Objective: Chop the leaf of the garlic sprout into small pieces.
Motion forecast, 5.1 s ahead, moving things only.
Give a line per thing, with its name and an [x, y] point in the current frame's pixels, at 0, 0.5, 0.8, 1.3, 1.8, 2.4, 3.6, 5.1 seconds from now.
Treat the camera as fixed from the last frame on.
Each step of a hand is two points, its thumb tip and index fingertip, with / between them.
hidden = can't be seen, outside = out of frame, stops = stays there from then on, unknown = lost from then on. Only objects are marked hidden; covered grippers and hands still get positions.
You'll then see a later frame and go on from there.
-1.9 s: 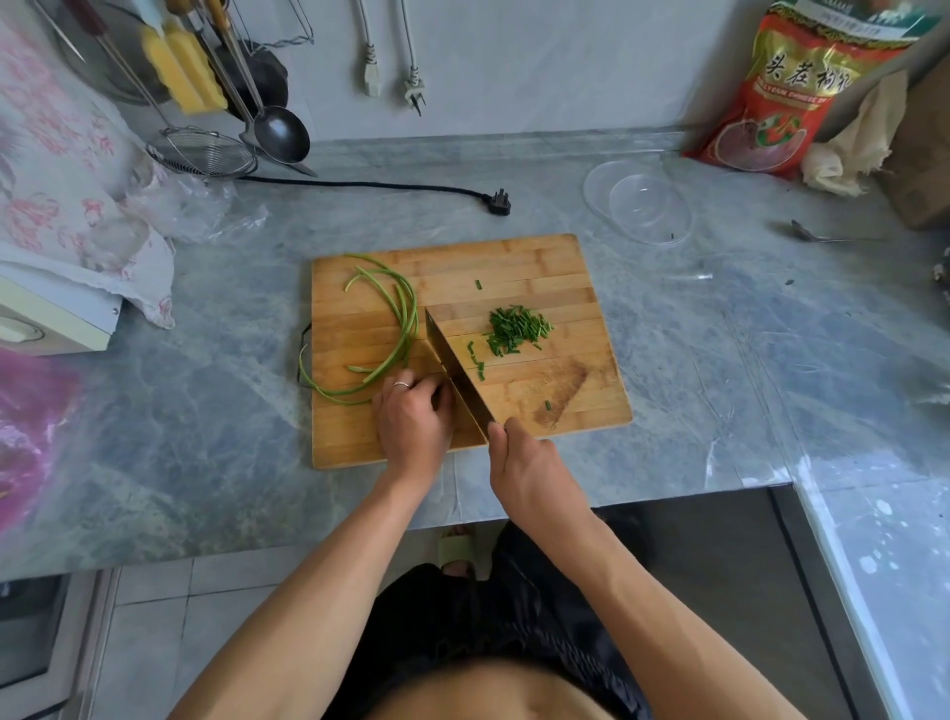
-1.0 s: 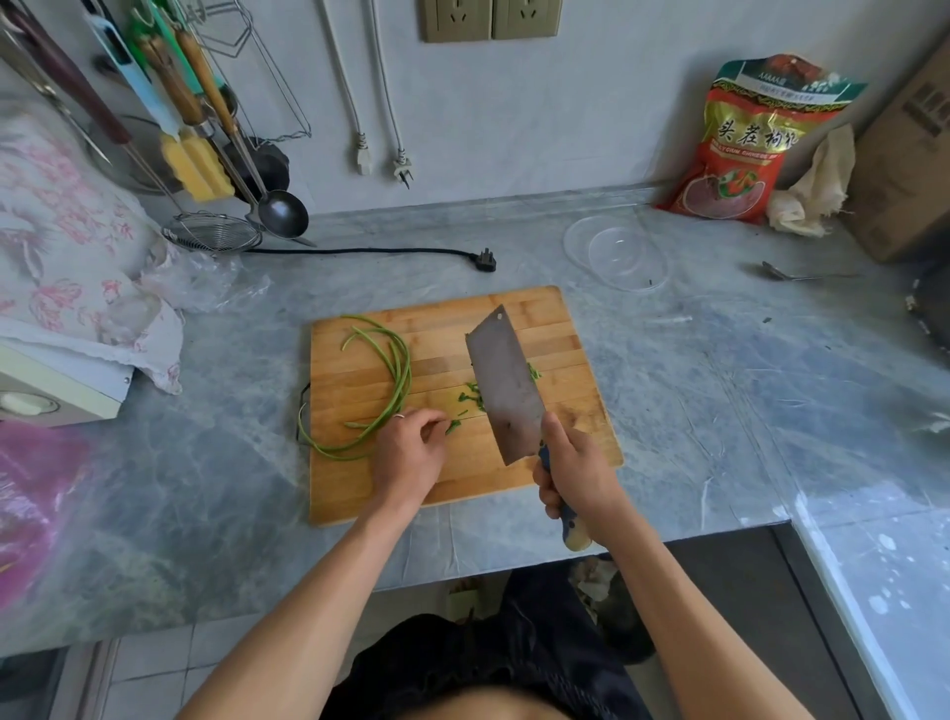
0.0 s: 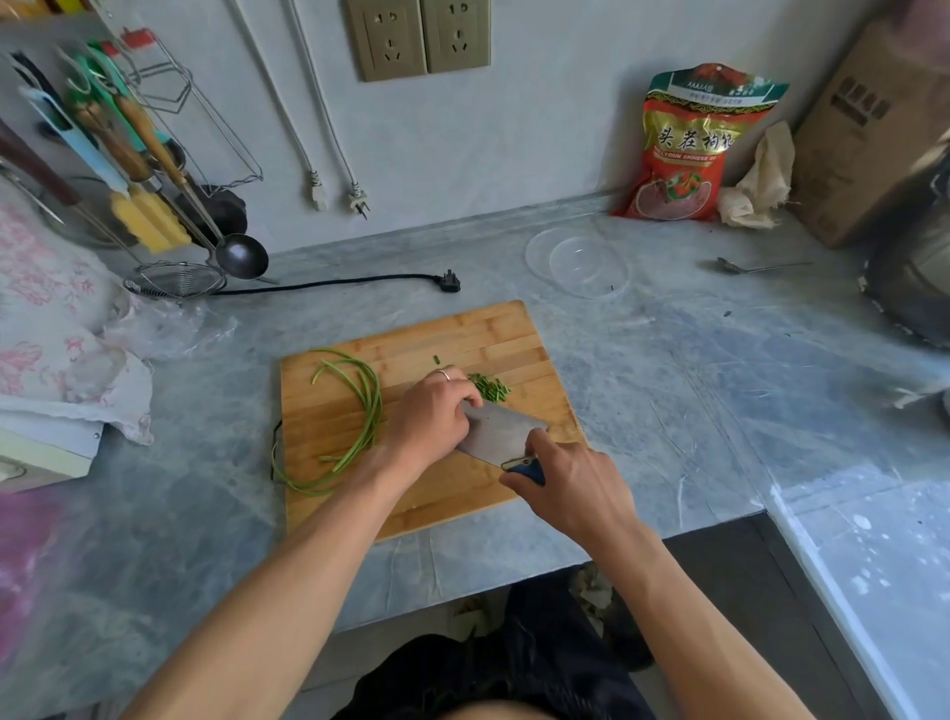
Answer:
cleaver with blue handle: [506, 441] [493, 422] [472, 411] [444, 461] [436, 468] [433, 478] [431, 475] [462, 443]
left hand: [444, 404]/[474, 402] [415, 391]/[440, 363] [407, 445]/[406, 435] [420, 460]/[422, 455] [412, 458]/[415, 456] [413, 462]/[419, 454] [405, 468]/[414, 464] [414, 462]/[418, 457]
right hand: [500, 468]/[533, 450] [511, 457]/[541, 452] [504, 438]/[503, 465] [482, 495]/[510, 534] [474, 502]/[505, 543] [472, 508]/[498, 542] [458, 503]/[479, 527] [489, 470]/[506, 509]

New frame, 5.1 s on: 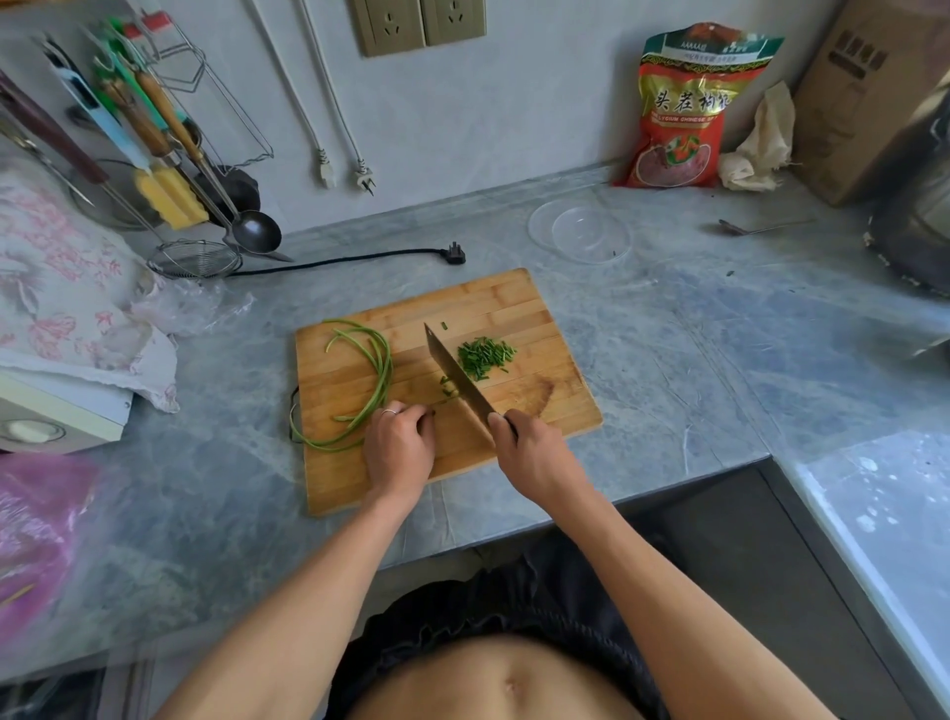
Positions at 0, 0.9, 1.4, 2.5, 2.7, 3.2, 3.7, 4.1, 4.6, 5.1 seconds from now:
cleaver with blue handle: [468, 389] [450, 408] [443, 417] [440, 413] [438, 398] [457, 397] [466, 402] [473, 393] [471, 392] [484, 371]
bunch of garlic sprout leaves: [433, 407] [428, 415] [422, 411] [427, 417] [419, 425] [424, 421] [424, 419] hidden hidden hidden
left hand: [424, 418]/[428, 414] [420, 430]/[425, 415] [429, 451]/[428, 436] [426, 440]/[431, 433] [420, 429]/[426, 423] [396, 437]/[400, 421] [419, 430]/[415, 420] [409, 411]/[416, 398] [392, 425]/[399, 411] [402, 416]/[409, 406]
right hand: [495, 414]/[511, 449] [487, 436]/[520, 468] [481, 449]/[510, 483] [466, 448]/[484, 472] [463, 421]/[477, 454] [486, 417]/[503, 455] [495, 422]/[506, 459] [502, 412]/[513, 453] [496, 399]/[506, 438] [509, 379]/[519, 417]

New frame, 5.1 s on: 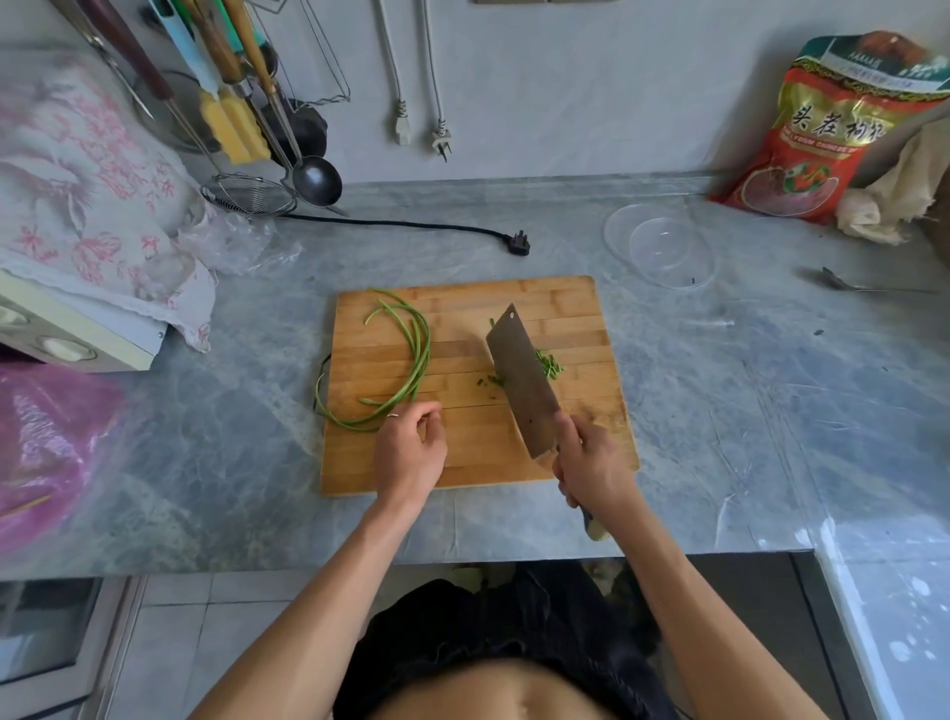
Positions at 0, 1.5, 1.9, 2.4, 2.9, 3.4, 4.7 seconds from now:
cleaver with blue handle: [531, 395] [588, 355] [585, 352] [559, 375] [553, 390] [604, 346] [614, 351]
pile of chopped green leaf pieces: [546, 365] [558, 343] [563, 330] [563, 330] [554, 344] [546, 359] [552, 354]
left hand: [433, 415]/[442, 404] [511, 356]/[518, 324] [514, 356]/[474, 338] [460, 342]/[460, 321] [541, 369]/[547, 351] [568, 414]/[534, 357] [561, 350]/[552, 335]
right hand: [557, 411]/[557, 453] [627, 362]/[633, 404] [622, 365]/[630, 407] [590, 406]/[618, 412] [579, 426]/[593, 419] [634, 378]/[628, 383] [641, 372]/[628, 384]

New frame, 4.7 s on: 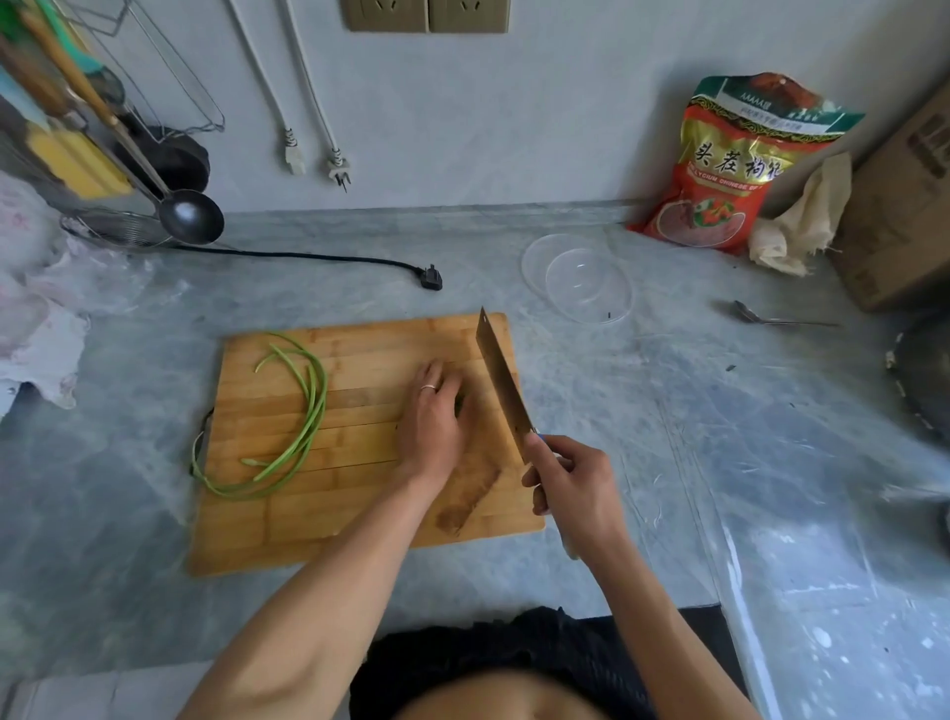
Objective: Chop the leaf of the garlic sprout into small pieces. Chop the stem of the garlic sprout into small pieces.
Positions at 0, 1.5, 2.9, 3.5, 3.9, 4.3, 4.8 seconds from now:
bunch of long garlic sprout stems: [306, 435] [306, 435] [306, 435] [306, 435] [291, 422] [200, 459] [125, 456]
left hand: [468, 395]/[460, 378] [477, 414]/[464, 388] [401, 453]/[413, 442] [315, 433]/[321, 430] [294, 429]/[306, 422] [235, 451]/[244, 436] [174, 433]/[178, 417]
right hand: [531, 433]/[520, 444] [537, 434]/[526, 441] [515, 455]/[506, 436] [420, 420]/[422, 409] [380, 433]/[384, 425] [336, 446]/[344, 437] [274, 404]/[277, 402]

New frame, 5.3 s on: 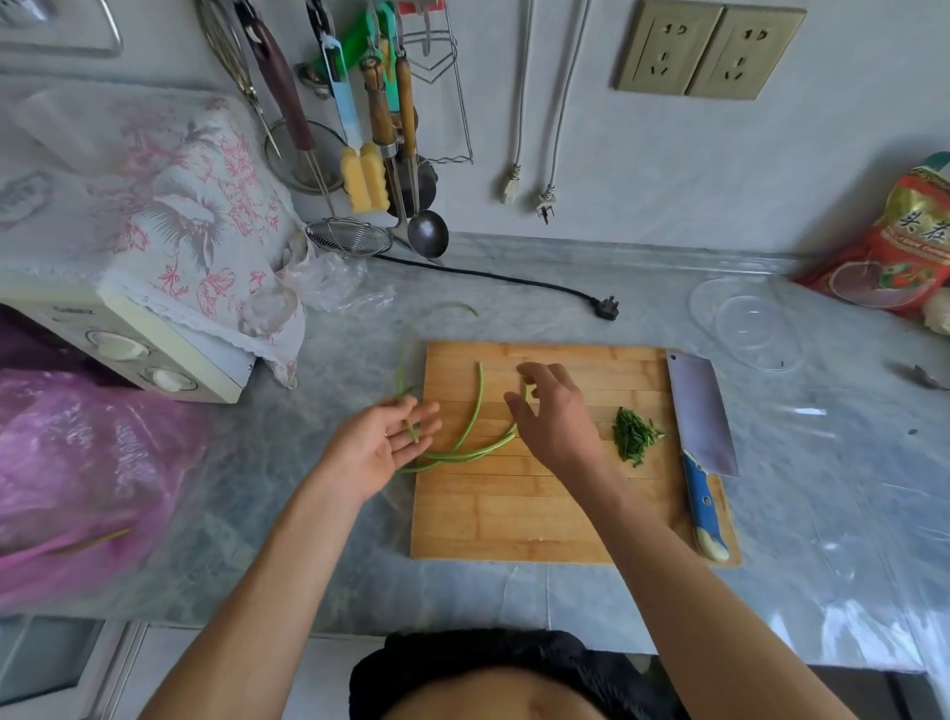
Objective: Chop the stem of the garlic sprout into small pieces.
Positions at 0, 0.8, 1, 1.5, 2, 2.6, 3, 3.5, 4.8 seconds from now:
bunch of long garlic sprout stems: [427, 450] [435, 450] [461, 449] [429, 442] [446, 382] [442, 369] [430, 377] [440, 453] [456, 399]
left hand: [415, 404]/[423, 401] [420, 416]/[409, 410] [456, 441]/[457, 417] [423, 401]/[427, 396] [450, 380]/[444, 377] [442, 368]/[438, 345] [440, 374]/[444, 355] [453, 464]/[459, 448] [455, 408]/[454, 418]
right hand: [511, 394]/[520, 370] [488, 431]/[481, 433] [494, 432]/[487, 434] [494, 395]/[465, 370] [482, 369]/[480, 372] [491, 443]/[481, 417] [493, 438]/[488, 434] [507, 448]/[504, 438] [532, 408]/[522, 394]

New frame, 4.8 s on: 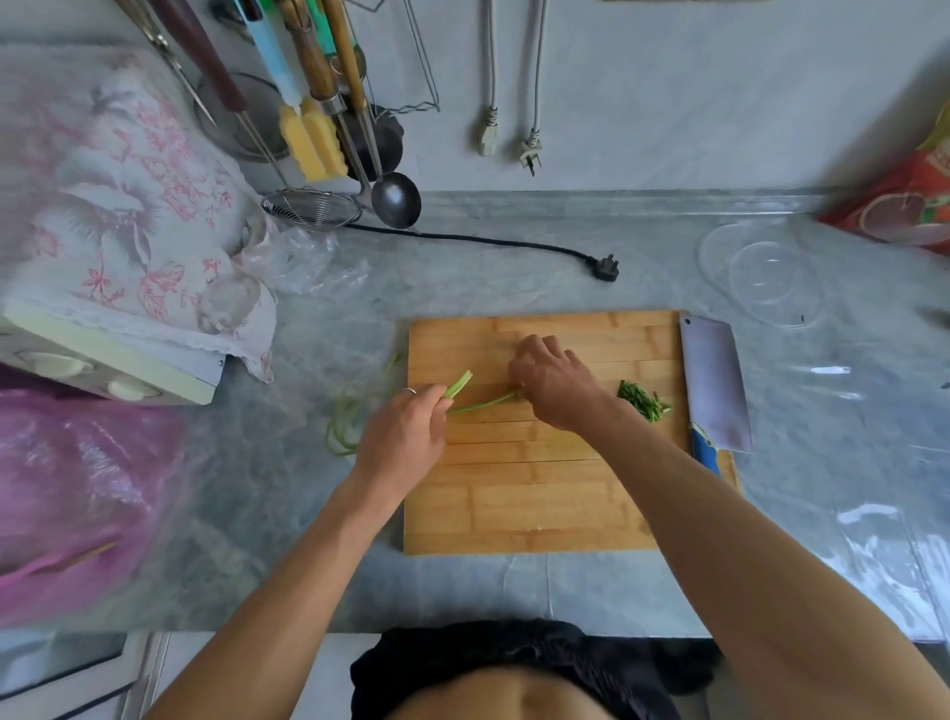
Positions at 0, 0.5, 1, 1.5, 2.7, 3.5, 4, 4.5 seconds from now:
bunch of long garlic sprout stems: [430, 401] [439, 415] [443, 437] [442, 442] [376, 455] [367, 471] [344, 431] [352, 434]
left hand: [436, 400]/[437, 410] [468, 415]/[468, 410] [477, 429]/[484, 433] [479, 439]/[483, 456] [464, 446]/[466, 438] [437, 450]/[440, 441] [313, 362]/[337, 362] [291, 365]/[310, 361]
right hand: [524, 390]/[512, 375] [484, 419]/[490, 399] [500, 427]/[495, 418] [497, 433]/[490, 428] [493, 446]/[489, 434] [505, 449]/[493, 442] [440, 454]/[427, 418] [450, 396]/[441, 405]

